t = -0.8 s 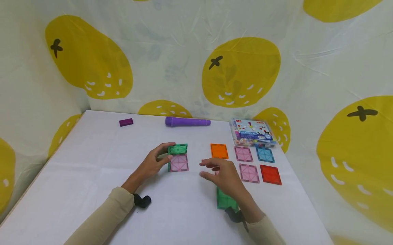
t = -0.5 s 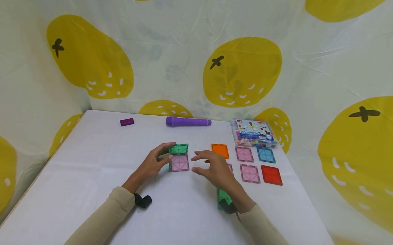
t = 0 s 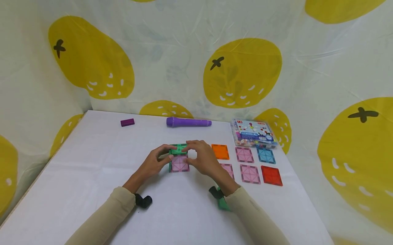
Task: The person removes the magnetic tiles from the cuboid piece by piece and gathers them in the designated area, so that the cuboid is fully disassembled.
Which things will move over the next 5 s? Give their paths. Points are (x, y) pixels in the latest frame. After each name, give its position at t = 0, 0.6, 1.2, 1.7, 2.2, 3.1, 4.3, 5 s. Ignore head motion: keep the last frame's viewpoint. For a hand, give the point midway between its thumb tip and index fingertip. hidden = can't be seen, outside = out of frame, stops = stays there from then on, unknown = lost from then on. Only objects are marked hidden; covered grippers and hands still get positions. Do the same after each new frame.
green square magnetic tile: (179, 149) (178, 149) (186, 145) (194, 144) (218, 153) (253, 186) (252, 198) (253, 197)
right hand: (186, 156) (186, 148) (194, 146) (204, 145) (229, 155) (265, 190) (263, 206) (214, 181)

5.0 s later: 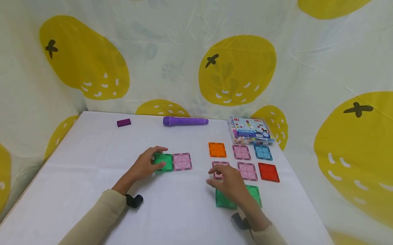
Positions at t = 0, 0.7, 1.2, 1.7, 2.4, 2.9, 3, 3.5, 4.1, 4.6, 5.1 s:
green square magnetic tile: (163, 162) (163, 163) (163, 163) (167, 163) (170, 159) (176, 154) (177, 154) (181, 155) stops
pink square magnetic tile: (182, 161) (182, 161) (182, 162) (186, 163) (223, 168) (263, 179) (269, 184) (272, 195) stops
left hand: (170, 157) (170, 165) (170, 166) (174, 167) (177, 162) (183, 158) (184, 157) (188, 159) (178, 150) (171, 152) (187, 159)
right hand: (211, 179) (187, 167) (185, 166) (189, 167) (227, 171) (266, 184) (272, 187) (276, 197) (276, 171) (272, 166) (267, 168)

